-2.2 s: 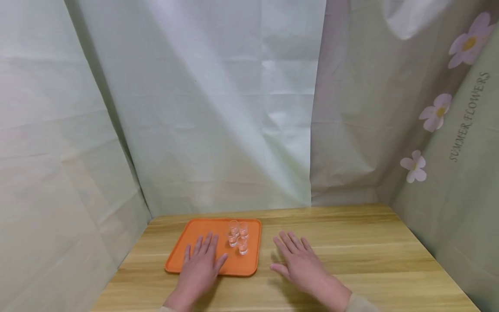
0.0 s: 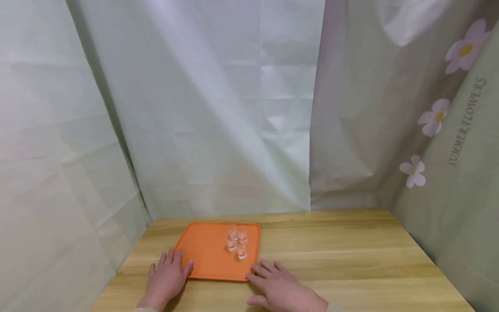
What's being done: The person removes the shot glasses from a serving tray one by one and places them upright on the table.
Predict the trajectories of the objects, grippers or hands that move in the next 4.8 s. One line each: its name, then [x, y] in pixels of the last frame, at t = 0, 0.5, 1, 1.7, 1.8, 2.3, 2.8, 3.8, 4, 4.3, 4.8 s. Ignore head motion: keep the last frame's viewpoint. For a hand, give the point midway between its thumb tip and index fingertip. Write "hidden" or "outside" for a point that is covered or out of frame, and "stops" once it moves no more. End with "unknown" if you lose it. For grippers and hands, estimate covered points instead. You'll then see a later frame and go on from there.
orange serving tray: [214, 251] [215, 251] [220, 252] [234, 251] [237, 252] [249, 251] [256, 251] [260, 252] stops
clear shot glass: [242, 252] [242, 252] [247, 253] [261, 251] [264, 252] [276, 252] [284, 252] stops
clear shot glass: [243, 236] [243, 236] [247, 236] [260, 235] [262, 235] [274, 236] [281, 236] stops
clear shot glass: [231, 244] [231, 244] [236, 245] [250, 244] [253, 244] [263, 244] [271, 244] stops
clear shot glass: [234, 233] [234, 233] [237, 234] [250, 233] [252, 233] [263, 233] [270, 233] stops
left hand: [178, 256] [177, 259] [182, 263] [198, 266] [201, 265] [212, 269] [220, 269] [218, 259] [218, 260] [221, 260] [223, 261]
right hand: [238, 290] [239, 291] [246, 290] [264, 289] [267, 288] [281, 289] [290, 288] [292, 254] [290, 249] [286, 246] [282, 246]

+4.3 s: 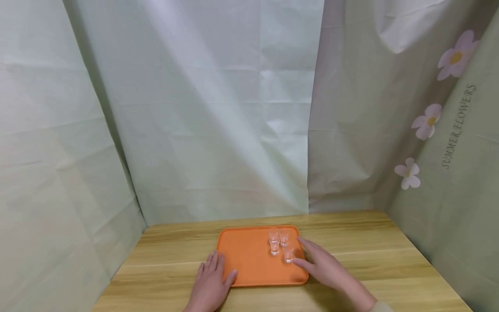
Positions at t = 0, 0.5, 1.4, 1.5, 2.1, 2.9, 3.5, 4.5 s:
clear shot glass: [288, 255] [288, 255] [289, 252] [289, 253] [289, 251] [297, 246] [309, 240] [318, 233]
right hand: [287, 248] [283, 249] [279, 255] [279, 256] [280, 258] [285, 248] [298, 239] [309, 234]

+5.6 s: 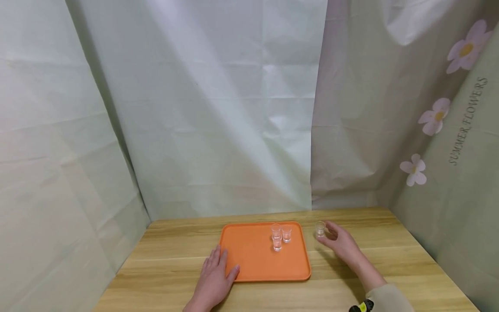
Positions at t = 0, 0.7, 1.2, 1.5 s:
right hand: [313, 230] [304, 228] [285, 235] [280, 234]

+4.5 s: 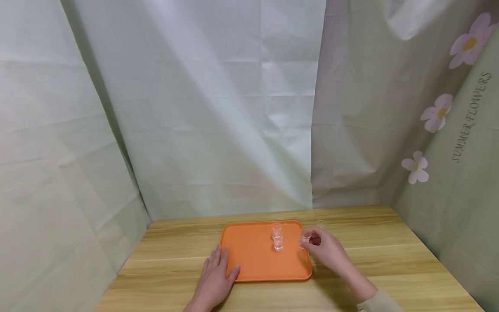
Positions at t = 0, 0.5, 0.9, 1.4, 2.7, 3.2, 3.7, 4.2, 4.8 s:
clear shot glass: [305, 238] [321, 241] [331, 241] [336, 238] [333, 230] stops
right hand: [294, 242] [310, 245] [321, 243] [327, 239] [323, 232] [327, 231] [324, 233] [299, 239] [275, 241]

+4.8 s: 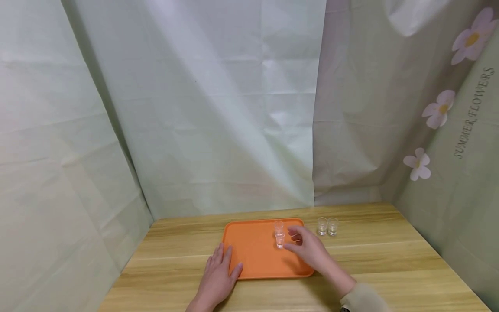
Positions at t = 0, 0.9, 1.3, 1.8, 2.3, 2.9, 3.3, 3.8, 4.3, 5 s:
clear shot glass: [280, 241] [280, 240] [280, 240] [280, 241] [282, 243] [300, 240] [318, 239] [326, 242] [326, 242] hidden
right hand: [277, 239] [272, 241] [272, 243] [271, 244] [273, 246] [289, 241] [307, 241] [315, 243] [316, 245] [308, 232]

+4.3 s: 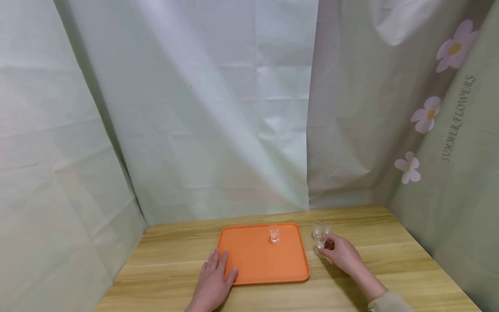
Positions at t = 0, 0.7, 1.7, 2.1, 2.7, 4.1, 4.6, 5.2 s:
clear shot glass: [274, 234] [274, 234] [274, 234] [274, 232] [274, 233] [274, 243] [278, 246] [285, 248]
right hand: [311, 248] [303, 235] [267, 234] [265, 233] [264, 237] [263, 246] [265, 249] [274, 250]

